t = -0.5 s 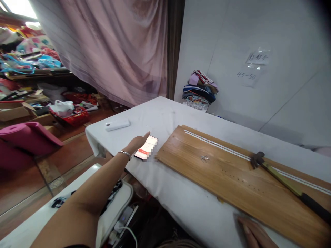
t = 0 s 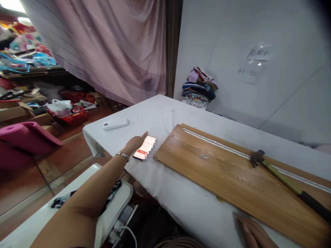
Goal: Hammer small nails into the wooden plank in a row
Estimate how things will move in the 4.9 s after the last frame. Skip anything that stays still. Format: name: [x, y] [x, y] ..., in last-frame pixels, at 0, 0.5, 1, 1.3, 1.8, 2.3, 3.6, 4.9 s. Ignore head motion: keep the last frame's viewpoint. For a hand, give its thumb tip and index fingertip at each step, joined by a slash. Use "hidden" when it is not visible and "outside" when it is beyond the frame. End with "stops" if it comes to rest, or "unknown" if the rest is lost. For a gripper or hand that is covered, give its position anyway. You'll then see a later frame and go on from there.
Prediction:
small metal nail: hidden hidden hidden hidden hidden hidden [248, 202] [252, 218]
left hand: [148, 133]/[144, 144] [148, 129]/[147, 135] [196, 152]/[196, 152] [209, 155]/[211, 155] [210, 154]/[208, 156] [211, 153]/[208, 155] [249, 198]/[242, 188] [252, 220]/[254, 224]

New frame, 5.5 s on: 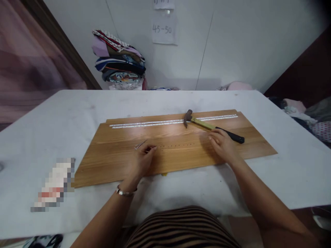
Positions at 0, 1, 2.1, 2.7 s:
claw hammer with yellow and black handle: [213, 128] [206, 147] [206, 147] [209, 151]
left hand: [156, 148]/[157, 149] [158, 145]/[160, 145] [158, 145]/[160, 143] [159, 146]/[160, 142]
right hand: [210, 138]/[208, 135] [200, 145]/[199, 143] [202, 144]/[198, 140] [205, 151]/[202, 148]

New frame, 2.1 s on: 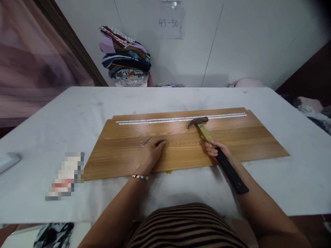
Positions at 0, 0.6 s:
right hand: [209, 142]/[204, 138] [212, 150]/[209, 147]

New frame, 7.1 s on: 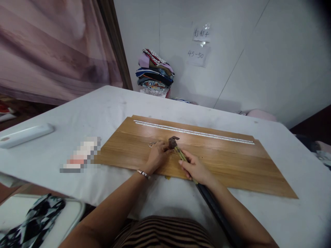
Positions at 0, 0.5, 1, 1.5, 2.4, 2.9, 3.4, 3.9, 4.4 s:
left hand: [172, 149]/[171, 151] [172, 149]/[171, 151] [172, 149]/[171, 151] [172, 150]/[171, 152] [168, 158]/[171, 157] stops

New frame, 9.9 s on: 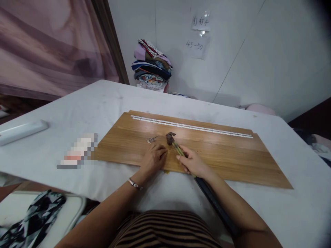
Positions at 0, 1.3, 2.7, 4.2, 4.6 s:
claw hammer with yellow and black handle: [193, 174] [185, 154] [142, 172] stops
left hand: [167, 153]/[169, 152] [172, 130]/[178, 139] [162, 147]/[163, 154] stops
right hand: [178, 157]/[174, 145] [175, 140]/[171, 127] [205, 138]/[207, 134] stops

